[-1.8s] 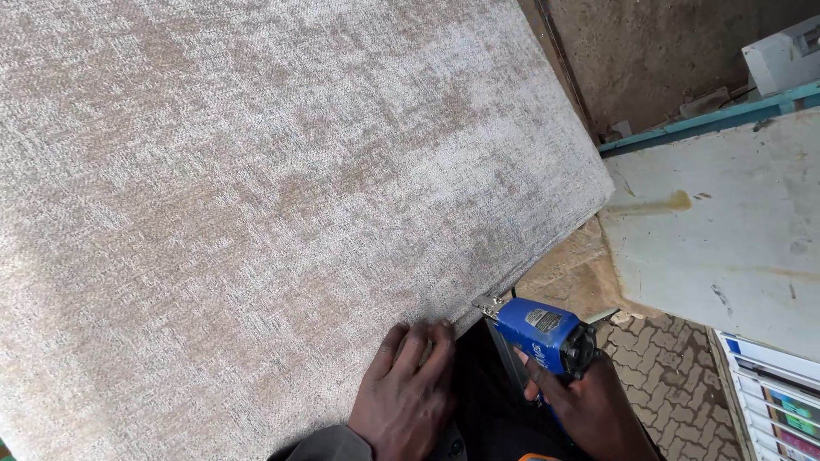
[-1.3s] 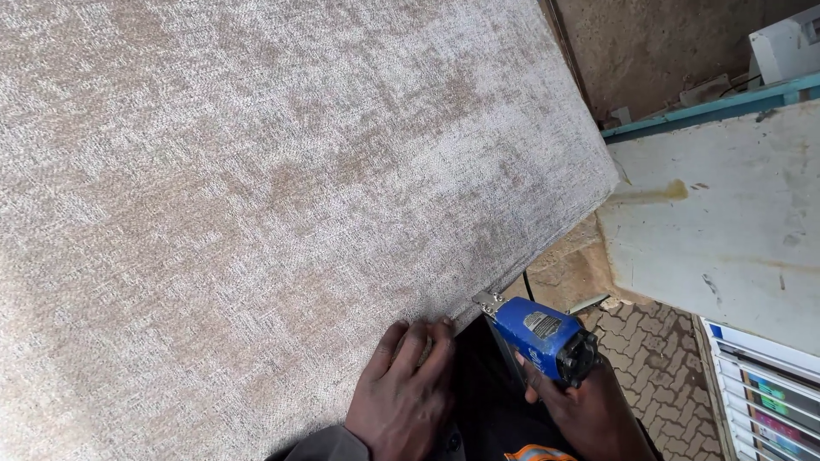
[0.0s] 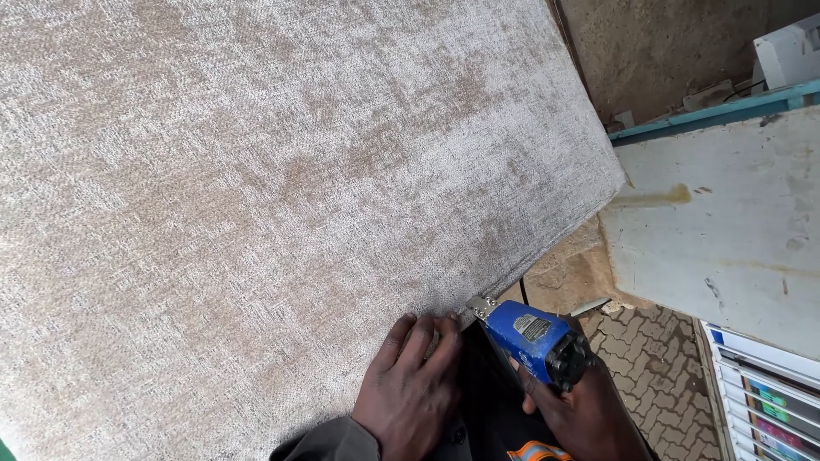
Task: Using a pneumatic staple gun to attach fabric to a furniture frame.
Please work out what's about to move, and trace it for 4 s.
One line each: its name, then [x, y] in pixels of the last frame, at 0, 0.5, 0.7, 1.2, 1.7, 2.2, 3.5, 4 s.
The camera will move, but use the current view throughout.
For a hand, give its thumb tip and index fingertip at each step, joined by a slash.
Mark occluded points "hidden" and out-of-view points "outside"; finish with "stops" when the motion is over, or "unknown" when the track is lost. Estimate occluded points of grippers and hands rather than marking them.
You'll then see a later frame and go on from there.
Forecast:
blue pneumatic staple gun: [530, 342] [529, 342] [531, 344] [518, 346] [537, 339] [526, 343] [414, 174] [418, 172]
left hand: [459, 379]/[455, 335] [458, 371]/[456, 323] [459, 378]/[458, 326] [459, 381]/[456, 337] [458, 379]/[458, 332] [438, 368]/[450, 331] [449, 404]/[453, 365] [465, 412]/[444, 371]
right hand: [519, 369]/[529, 364] [520, 369]/[531, 348] [522, 369]/[533, 354] [509, 375]/[519, 393] [523, 368]/[532, 383] [510, 372]/[512, 365] [429, 205]/[383, 162] [480, 249]/[464, 218]

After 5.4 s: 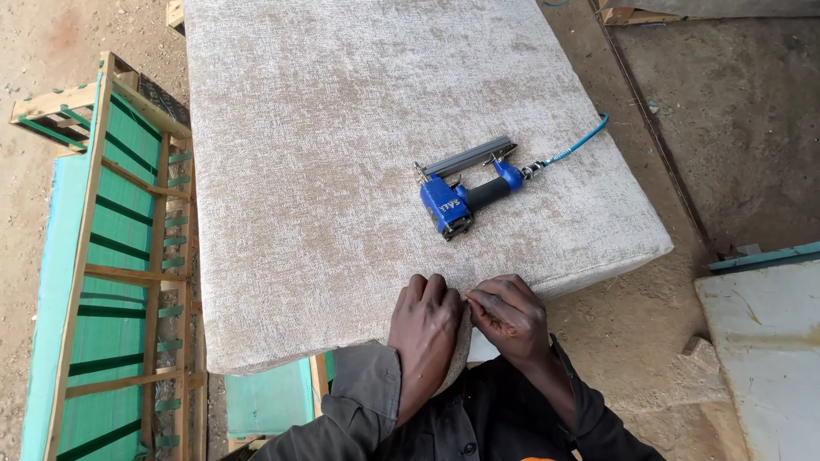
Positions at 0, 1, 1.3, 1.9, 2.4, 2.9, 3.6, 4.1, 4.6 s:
blue pneumatic staple gun: [463, 191] [463, 191] [463, 191] [463, 191] [463, 191] [463, 191] [461, 189] [576, 310] [529, 339]
left hand: [452, 305]/[447, 312] [451, 295]/[450, 311] [454, 296]/[451, 311] [453, 293]/[453, 302] [442, 314]/[453, 309] [457, 319]/[457, 304] [454, 323]/[455, 304] [455, 322]/[459, 301] [461, 317]/[461, 298]
right hand: [472, 294]/[467, 290] [470, 296]/[461, 290] [472, 301]/[460, 294] [472, 297]/[461, 293] [487, 315]/[480, 312] [489, 310]/[468, 301] [489, 197]/[451, 160] [561, 335]/[568, 355] [513, 358]/[514, 353]

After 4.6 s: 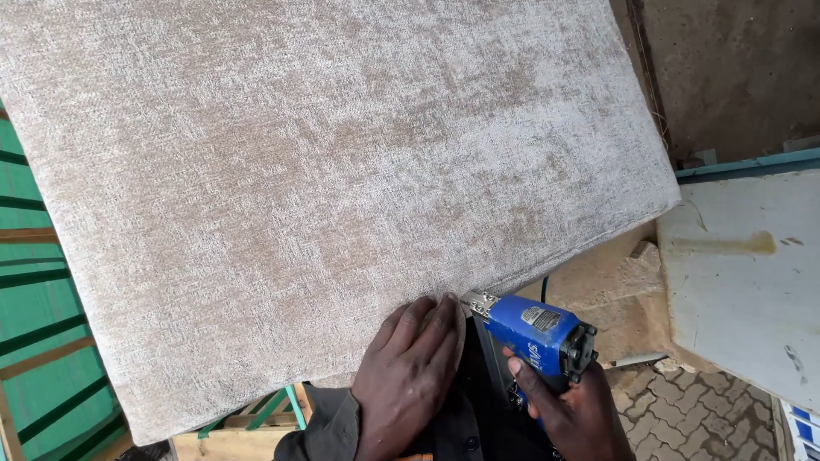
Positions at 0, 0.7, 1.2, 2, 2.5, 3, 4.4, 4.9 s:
blue pneumatic staple gun: [533, 338] [536, 341] [531, 337] [578, 336] [533, 338] [525, 323] [528, 310] [508, 189]
left hand: [461, 341]/[458, 313] [454, 340]/[454, 305] [450, 345]/[456, 307] [450, 340]/[449, 303] [434, 345]/[438, 323] [445, 348]/[438, 321] [438, 338]/[436, 319] [441, 361]/[447, 349]
right hand: [517, 365]/[514, 350] [511, 364]/[513, 350] [510, 370]/[529, 315] [554, 360]/[542, 355] [518, 371]/[527, 299] [515, 356]/[500, 349] [518, 351]/[512, 312] [526, 208]/[496, 153]

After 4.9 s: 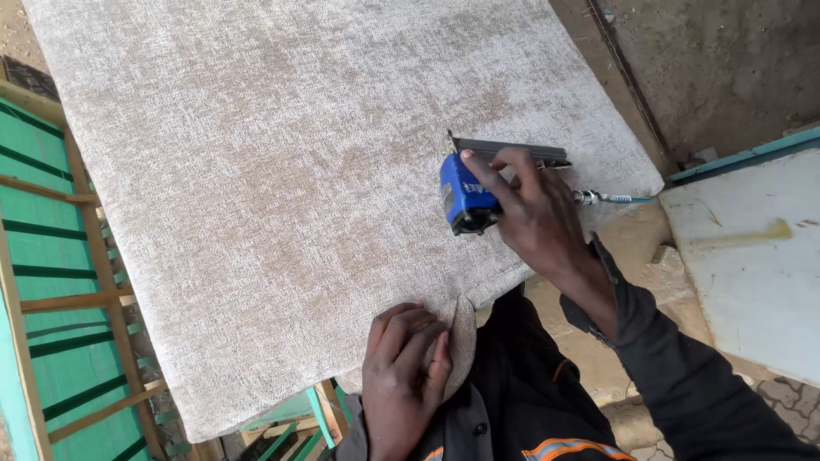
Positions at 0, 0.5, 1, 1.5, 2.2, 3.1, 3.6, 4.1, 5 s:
left hand: [445, 334]/[450, 325] [453, 368]/[436, 343] [441, 347]/[443, 335] [444, 338]/[445, 328] [424, 360]/[423, 343] [406, 389]/[410, 369] [420, 373]/[421, 358] [426, 369]/[419, 376] [446, 357]/[444, 367]
right hand: [512, 203]/[472, 154] [483, 239]/[475, 177] [451, 330]/[450, 314] [449, 336]/[444, 325] [431, 368]/[427, 343] [424, 372]/[419, 369] [432, 375]/[440, 379] [448, 355]/[435, 351] [448, 345]/[477, 361]

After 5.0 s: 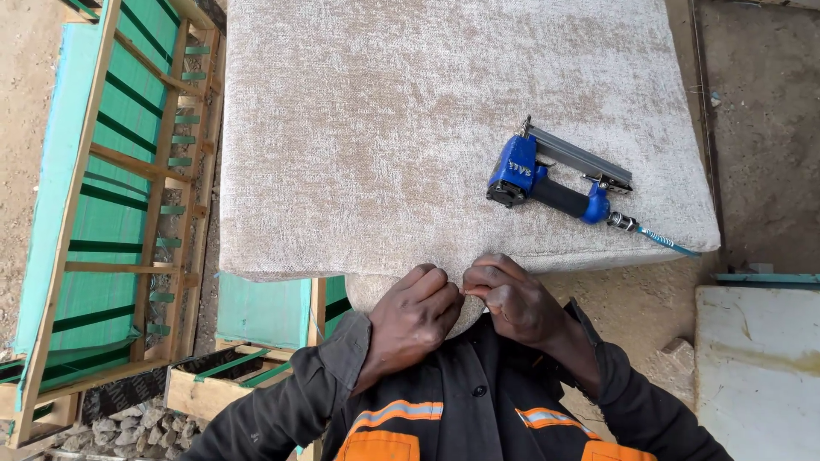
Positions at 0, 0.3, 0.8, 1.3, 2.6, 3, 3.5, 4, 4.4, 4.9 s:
blue pneumatic staple gun: [548, 177] [548, 177] [548, 177] [542, 174] [551, 296] [544, 299] [536, 301] [569, 297] [555, 290] [554, 295]
left hand: [463, 294]/[455, 305] [458, 302]/[459, 293] [468, 313]/[463, 273] [465, 321]/[463, 280] [462, 316]/[463, 278] [460, 307]/[458, 274] [444, 297]/[455, 276] [448, 297]/[458, 273] [456, 298]/[455, 271] [456, 297]/[457, 271]
right hand: [468, 286]/[489, 309] [486, 288]/[484, 298] [488, 305]/[490, 315] [548, 210]/[545, 154] [522, 317]/[526, 287] [518, 319]/[529, 306] [511, 322]/[517, 322] [542, 322]/[546, 317] [530, 310]/[546, 307] [517, 310]/[531, 304]

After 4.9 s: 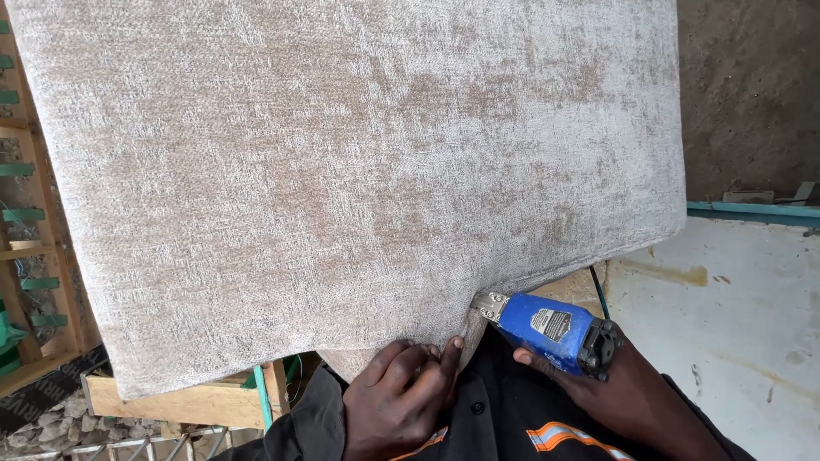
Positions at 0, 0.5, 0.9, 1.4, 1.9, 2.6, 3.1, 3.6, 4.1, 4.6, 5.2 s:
blue pneumatic staple gun: [553, 330] [546, 371] [541, 374] [533, 369] [559, 369] [532, 364] [581, 357] [574, 356] [586, 353] [587, 383] [599, 384]
left hand: [458, 370]/[458, 340] [457, 381]/[455, 354] [456, 387]/[451, 361] [453, 393]/[452, 355] [454, 387]/[451, 363] [454, 386]/[450, 360] [458, 379]/[455, 354] [478, 376]/[472, 328] [486, 411]/[473, 399] [490, 384]/[481, 369] [484, 402]/[480, 380]
right hand: [518, 357]/[525, 336] [516, 399]/[527, 386] [510, 402]/[555, 415] [502, 396]/[527, 407] [522, 397]/[532, 371] [498, 388]/[544, 405] [546, 382]/[563, 339] [541, 377]/[574, 393] [557, 377]/[591, 396] [568, 410]/[578, 369] [576, 405]/[592, 365]

